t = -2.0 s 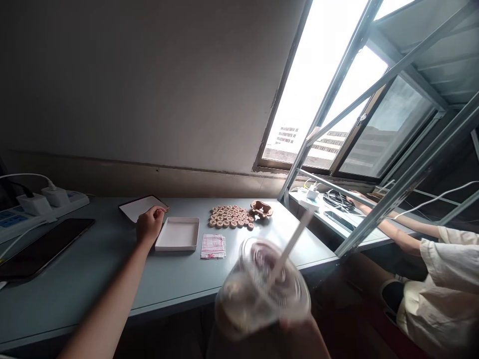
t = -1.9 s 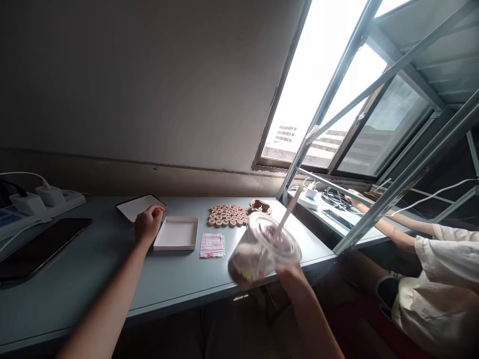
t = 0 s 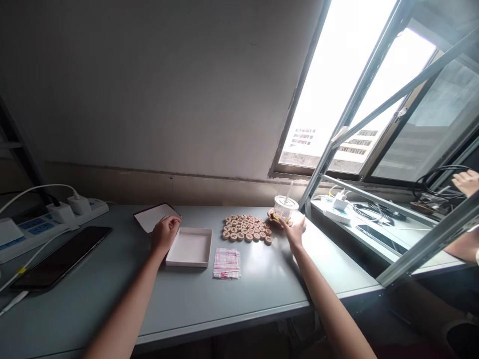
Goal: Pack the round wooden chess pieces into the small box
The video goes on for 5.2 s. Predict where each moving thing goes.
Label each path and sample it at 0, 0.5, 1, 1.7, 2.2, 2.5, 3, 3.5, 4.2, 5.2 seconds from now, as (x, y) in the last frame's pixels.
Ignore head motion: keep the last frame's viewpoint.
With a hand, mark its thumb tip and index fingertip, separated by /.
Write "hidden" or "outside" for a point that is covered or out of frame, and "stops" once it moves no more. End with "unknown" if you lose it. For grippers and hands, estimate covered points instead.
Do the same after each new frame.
folded red-printed chessboard sheet: (227, 263) (223, 268) (195, 247) (191, 255) (207, 265) stops
small white square box: (189, 247) (189, 247) (189, 247) (192, 253) (198, 253) (198, 253) (208, 267) (208, 264) (207, 267) (210, 263)
round wooden chess piece: hidden hidden hidden hidden (225, 235) (229, 231) (199, 243) (197, 245) hidden hidden
round wooden chess piece: hidden hidden hidden hidden hidden hidden hidden (233, 232) (208, 240) (203, 245)
left hand: (176, 222)/(180, 223) (176, 223)/(180, 224) (187, 224)/(187, 218) (191, 244)/(195, 228) (188, 229)/(190, 228) (193, 235)/(195, 234) (199, 236)/(202, 239) (203, 246)/(204, 240) (202, 241)/(203, 240) (207, 245)/(206, 242)
right hand: (280, 219)/(298, 213) (228, 259)/(222, 254) (199, 238)/(197, 234) (197, 242)/(195, 244) (228, 239)/(224, 234) (227, 236)/(226, 232) (199, 250)/(198, 244) (234, 239)/(230, 234) (210, 244)/(207, 240) (226, 230)/(226, 227)

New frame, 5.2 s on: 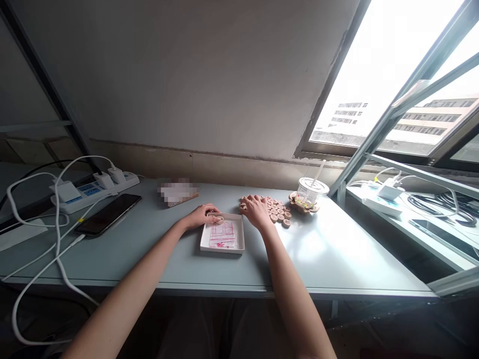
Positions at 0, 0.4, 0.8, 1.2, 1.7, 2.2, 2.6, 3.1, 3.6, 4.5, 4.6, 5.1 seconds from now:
round wooden chess piece: (243, 205) (238, 210) (226, 219) stops
round wooden chess piece: hidden hidden hidden hidden (252, 213) (234, 217) (234, 221) stops
round wooden chess piece: hidden hidden hidden hidden hidden hidden hidden (256, 235) (208, 225) stops
round wooden chess piece: hidden hidden hidden hidden hidden hidden hidden hidden hidden (247, 219) (245, 217) (216, 227)
left hand: (221, 219)/(221, 216) (222, 219)/(223, 216) (220, 217)/(221, 215) (227, 219)/(225, 214) (227, 222)/(225, 215) (226, 220)/(225, 215) (220, 213)/(222, 212) (215, 215)/(215, 216) (214, 214)/(216, 215) (215, 220)/(220, 211) (216, 213)/(220, 206) (217, 215)/(219, 215)
right hand: (242, 208)/(242, 205) (236, 213)/(235, 210) (225, 219)/(224, 218) (248, 210)/(247, 206) (250, 217)/(248, 213) (236, 220)/(233, 217) (243, 213)/(241, 214) (256, 234)/(251, 229) (207, 229)/(204, 227) (246, 217)/(246, 216) (245, 218)/(245, 216) (217, 230)/(217, 227)

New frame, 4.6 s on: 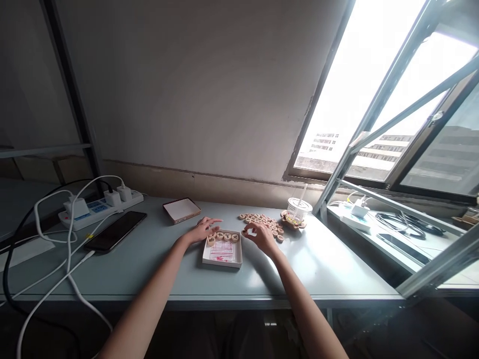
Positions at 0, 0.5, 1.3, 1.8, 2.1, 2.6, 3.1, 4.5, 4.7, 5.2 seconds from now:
round wooden chess piece: (245, 232) (219, 242) stops
round wooden chess piece: hidden hidden hidden hidden (252, 235) (227, 242) stops
round wooden chess piece: hidden hidden hidden hidden hidden hidden hidden hidden (257, 237) (214, 248)
left hand: (220, 228)/(222, 222) (220, 230)/(221, 230) (219, 234)/(221, 230) (222, 239)/(221, 232) (222, 235)/(221, 231) (225, 235)/(227, 232) (230, 239)/(231, 232) (215, 224)/(214, 226) (216, 227)/(213, 230) (216, 228)/(210, 234)
right hand: (245, 232)/(245, 231) (220, 244)/(221, 241) (221, 245)/(218, 238) (250, 228)/(249, 221) (254, 234)/(250, 236) (227, 245)/(227, 241) (249, 227)/(248, 219) (261, 237)/(259, 226) (258, 238)/(256, 234) (215, 251)/(216, 245)

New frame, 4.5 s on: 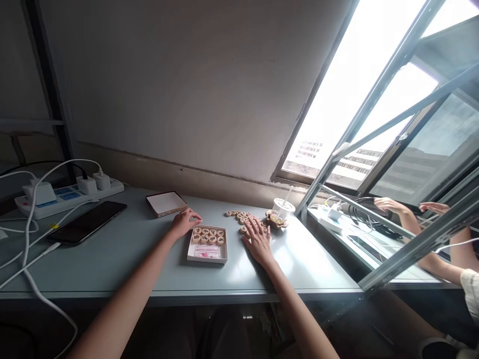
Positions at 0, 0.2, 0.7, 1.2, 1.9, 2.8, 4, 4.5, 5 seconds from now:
round wooden chess piece: hidden (243, 233) (201, 242) (195, 243) stops
round wooden chess piece: hidden hidden hidden hidden (234, 233) (204, 243) stops
left hand: (202, 219)/(201, 220) (203, 221)/(199, 225) (202, 223)/(196, 228) (202, 222)/(198, 227) (209, 229)/(207, 227) (208, 240)/(212, 224) (210, 237)/(211, 226) (207, 239)/(211, 226) (206, 226)/(204, 226)
right hand: (246, 233)/(245, 223) (244, 234)/(242, 230) (200, 245)/(202, 239) (215, 230)/(214, 228) (231, 236)/(232, 232) (227, 222)/(226, 214) (215, 250)/(216, 245) (220, 232)/(218, 231) (236, 227)/(235, 227)

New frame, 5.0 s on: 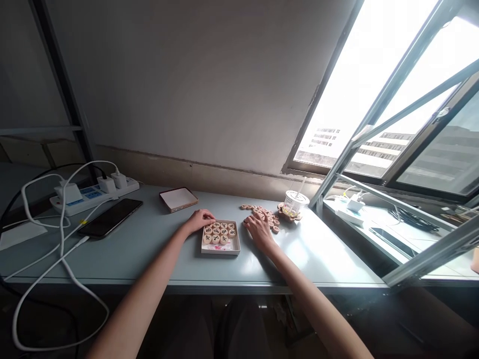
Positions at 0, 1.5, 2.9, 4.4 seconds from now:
round wooden chess piece: hidden hidden (216, 227) (206, 230)
left hand: (216, 222)/(215, 222) (218, 221)/(217, 223) (210, 209)/(204, 214) (210, 210)/(204, 214)
right hand: (247, 223)/(245, 223) (248, 227)/(243, 222) (219, 226)/(216, 222) (208, 229)/(207, 230)

